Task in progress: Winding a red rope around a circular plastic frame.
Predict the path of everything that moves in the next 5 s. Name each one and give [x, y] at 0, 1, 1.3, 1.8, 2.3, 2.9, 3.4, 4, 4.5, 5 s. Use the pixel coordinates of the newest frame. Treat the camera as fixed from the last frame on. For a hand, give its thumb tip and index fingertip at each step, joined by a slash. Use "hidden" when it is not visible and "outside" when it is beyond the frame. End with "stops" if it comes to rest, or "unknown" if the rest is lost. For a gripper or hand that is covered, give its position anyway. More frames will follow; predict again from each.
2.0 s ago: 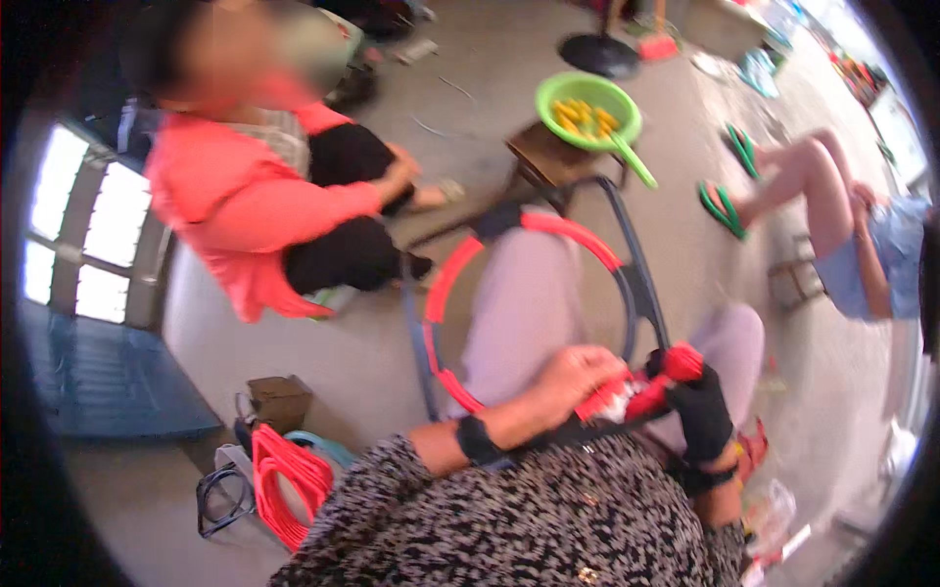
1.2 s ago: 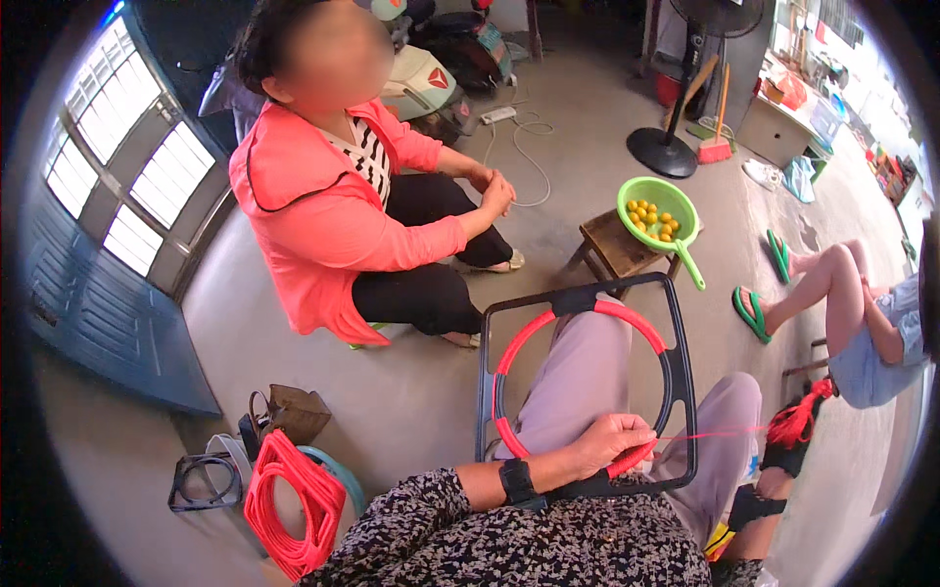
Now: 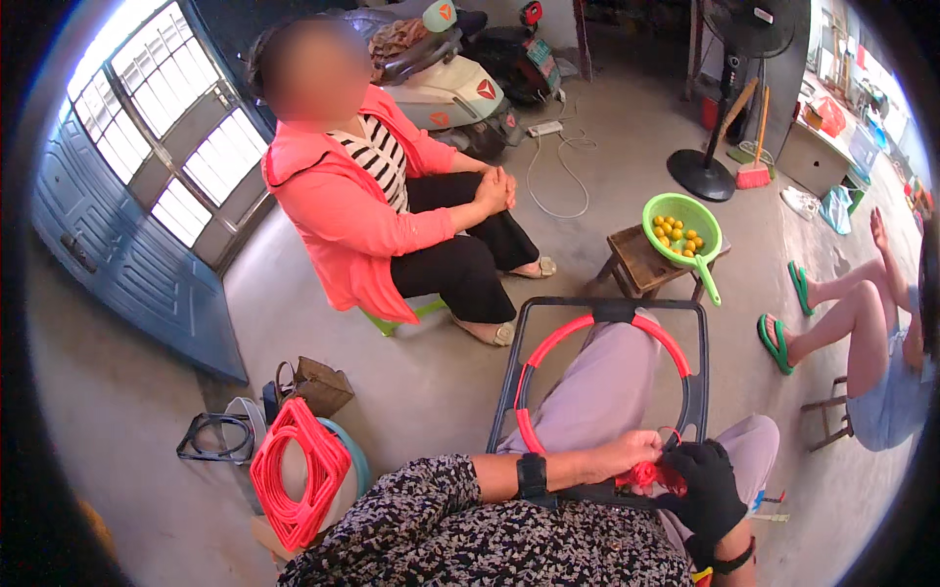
black plastic frame with red-wrapped ring: [604, 398] [458, 242] [604, 363] [605, 392] [615, 404] [607, 391] [589, 380] [588, 385] [588, 382] [587, 376]
bundle of red rope: [654, 477] [731, 217] [826, 412] [686, 382] [671, 445] [772, 475] [787, 420] [643, 399] [638, 449] [795, 458]
left hand: [662, 453]/[660, 461] [551, 277]/[555, 290] [671, 409]/[669, 420] [667, 449]/[663, 451] [672, 461]/[670, 459] [670, 439]/[662, 450] [654, 423]/[653, 429] [648, 438]/[647, 431] [653, 427]/[651, 432] [655, 416]/[653, 430]
right hand: [661, 496]/[669, 463] [761, 211]/[740, 197] [741, 280]/[724, 267] [704, 393]/[705, 378] [696, 457]/[697, 426] [768, 463]/[763, 450] [797, 420]/[791, 402] [656, 411]/[646, 386] [661, 458]/[663, 430] [774, 462]/[771, 448]

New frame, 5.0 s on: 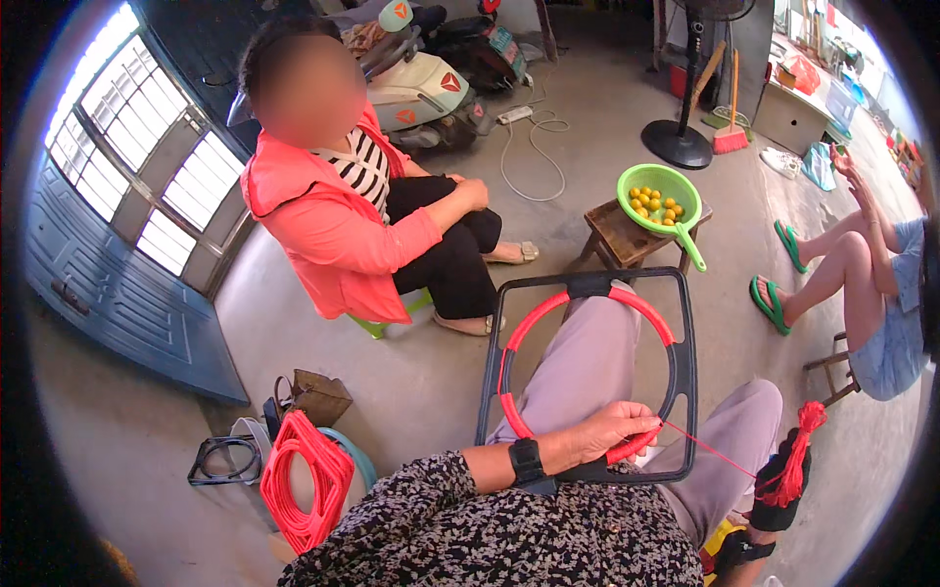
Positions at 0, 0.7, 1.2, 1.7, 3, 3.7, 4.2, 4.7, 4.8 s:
black plastic frame with red-wrapped ring: [587, 376] [601, 402] [607, 405] [615, 405] [612, 404] [608, 405] [608, 407] [620, 402] [615, 400]
bundle of red rope: [796, 458] [766, 472] [766, 475] [804, 474] [660, 437] [666, 463] [690, 479] [840, 510] [824, 503]
left hand: [656, 416]/[653, 429] [663, 440]/[661, 450] [668, 444]/[665, 456] [674, 445]/[670, 457] [667, 453]/[663, 448] [664, 450]/[667, 456] [668, 450]/[664, 462] [666, 439]/[664, 450] [661, 440]/[660, 451]
right hand: [775, 462]/[772, 448] [785, 457]/[775, 454] [795, 450]/[790, 444] [792, 434]/[791, 425] [669, 425]/[663, 415] [675, 476]/[674, 457] [716, 463]/[709, 452] [847, 488]/[841, 501] [839, 489]/[835, 485]

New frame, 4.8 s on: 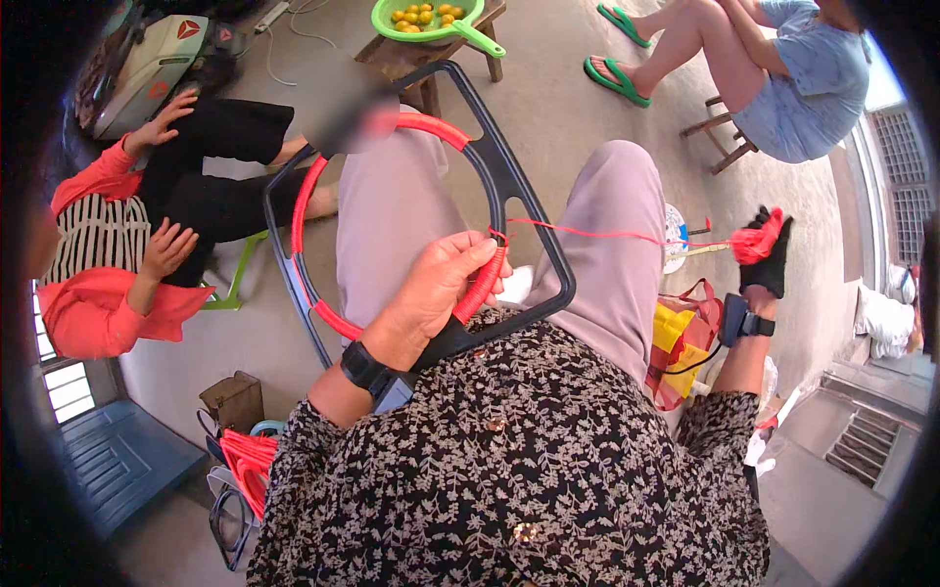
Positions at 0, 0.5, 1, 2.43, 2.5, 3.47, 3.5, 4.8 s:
bundle of red rope: [758, 238] [617, 245] [594, 168] [601, 243] [659, 229] [695, 155] [669, 147] [739, 230]
left hand: [489, 242]/[498, 255] [485, 237]/[494, 250] [498, 249]/[498, 251] [502, 236]/[506, 251] [504, 238]/[508, 254] [518, 243]/[520, 252] [521, 244]/[521, 252] [502, 235]/[508, 251]
right hand: [771, 221]/[763, 216] [593, 243]/[595, 238] [597, 169]/[582, 139] [604, 243]/[594, 207] [657, 221]/[647, 193] [692, 160]/[697, 135] [672, 159]/[673, 130] [716, 226]/[709, 206]

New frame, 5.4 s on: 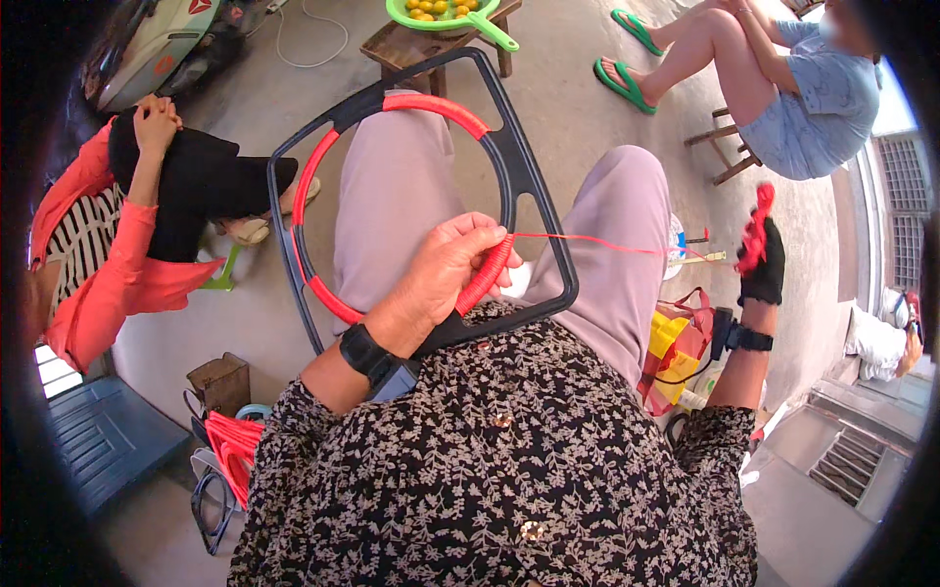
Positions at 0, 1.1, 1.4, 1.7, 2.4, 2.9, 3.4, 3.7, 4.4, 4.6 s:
bundle of red rope: [756, 230] [507, 270] [691, 270] [778, 276] [480, 169] [512, 259] [605, 283] [771, 280] [494, 181] [499, 219]
left hand: [496, 227]/[501, 235] [503, 228]/[511, 234] [503, 236]/[505, 250] [502, 235]/[508, 250] [504, 246]/[500, 234] [509, 243]/[513, 243] [507, 230]/[510, 247] [503, 229]/[508, 246] [509, 241]/[503, 234] [513, 242]/[507, 236]
right hand: [763, 224]/[754, 208] [538, 277]/[525, 242] [694, 244]/[677, 218] [768, 264]/[765, 246] [533, 185]/[507, 155] [543, 258]/[521, 218] [631, 255]/[611, 224] [767, 264]/[753, 245] [527, 190]/[503, 164] [504, 199]/[477, 178]

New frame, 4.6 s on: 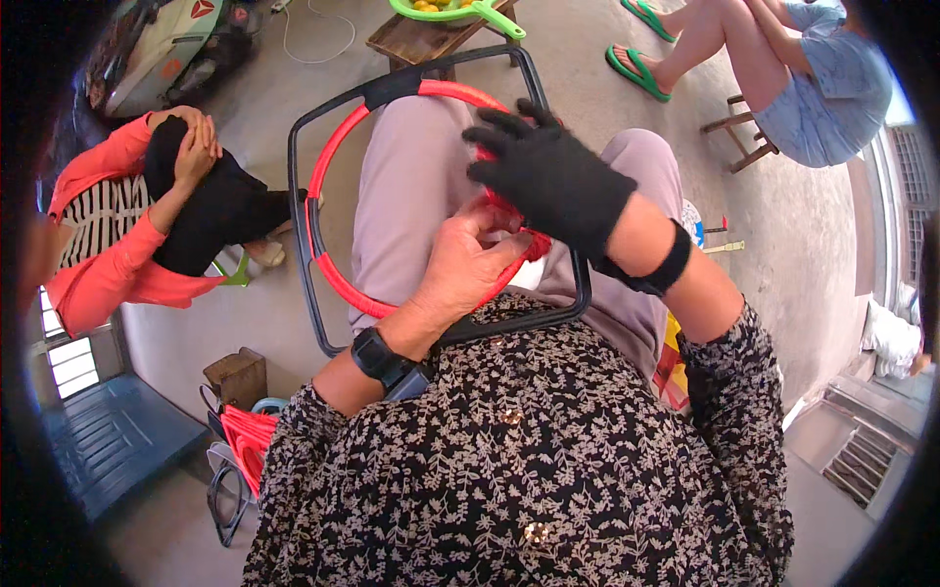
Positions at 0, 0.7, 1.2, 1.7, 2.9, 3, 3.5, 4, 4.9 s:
bundle of red rope: [508, 210] [692, 261] [749, 208] [487, 182] [723, 188] [670, 125] [501, 216] [592, 257] [710, 230]
left hand: [523, 233]/[517, 228] [515, 223]/[521, 237] [512, 218]/[515, 221] [522, 227]/[515, 227] [508, 220]/[511, 227] [508, 226]/[508, 229] [510, 240]/[509, 230] [512, 222]/[522, 230] [508, 220]/[510, 222]
right hand: [512, 189]/[484, 168] [696, 249]/[675, 214] [761, 197]/[745, 178] [508, 193]/[484, 177] [732, 188]/[724, 165] [673, 148]/[675, 120] [519, 196]/[494, 169] [620, 258]/[606, 210] [723, 217]/[704, 191]

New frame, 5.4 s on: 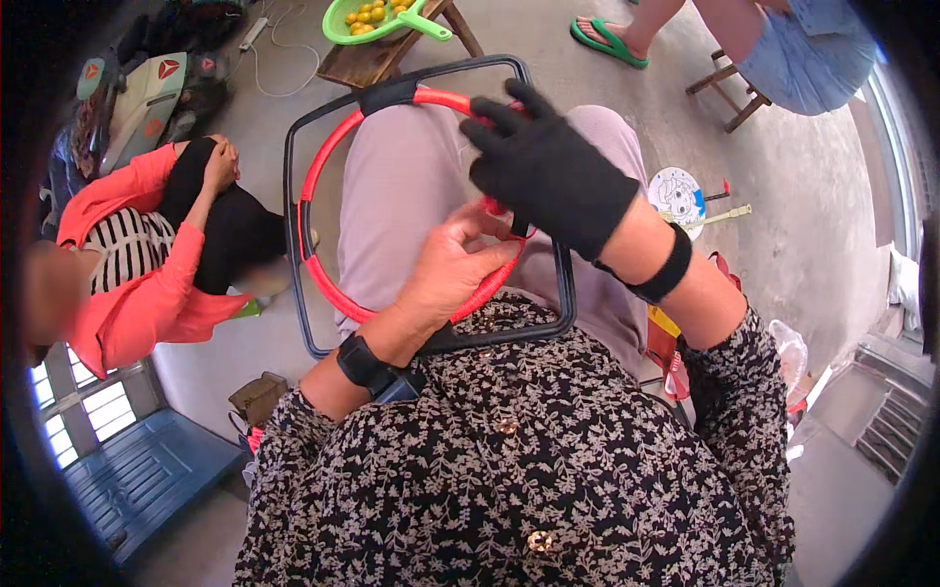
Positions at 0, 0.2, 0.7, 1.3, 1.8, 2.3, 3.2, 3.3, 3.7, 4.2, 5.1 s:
bundle of red rope: [493, 198] [501, 214] [519, 271] [735, 234] [495, 194] [527, 263] [686, 257] [721, 211] [752, 184] [510, 184] [511, 263]
left hand: [511, 245]/[505, 228] [524, 246]/[519, 234] [513, 225]/[524, 225] [514, 224]/[525, 233] [523, 231]/[518, 222] [516, 229]/[522, 230] [512, 216]/[520, 224] [515, 218]/[521, 225] [514, 222]/[521, 232] [518, 236]/[517, 228] [513, 218]/[517, 224]
right hand: [510, 187]/[491, 168] [509, 196]/[489, 174] [554, 274]/[526, 235] [756, 211]/[727, 192] [518, 187]/[497, 166] [571, 260]/[542, 223] [709, 237]/[689, 218] [711, 242]/[715, 219] [786, 201]/[770, 182] [557, 185]/[531, 144] [547, 270]/[528, 228]

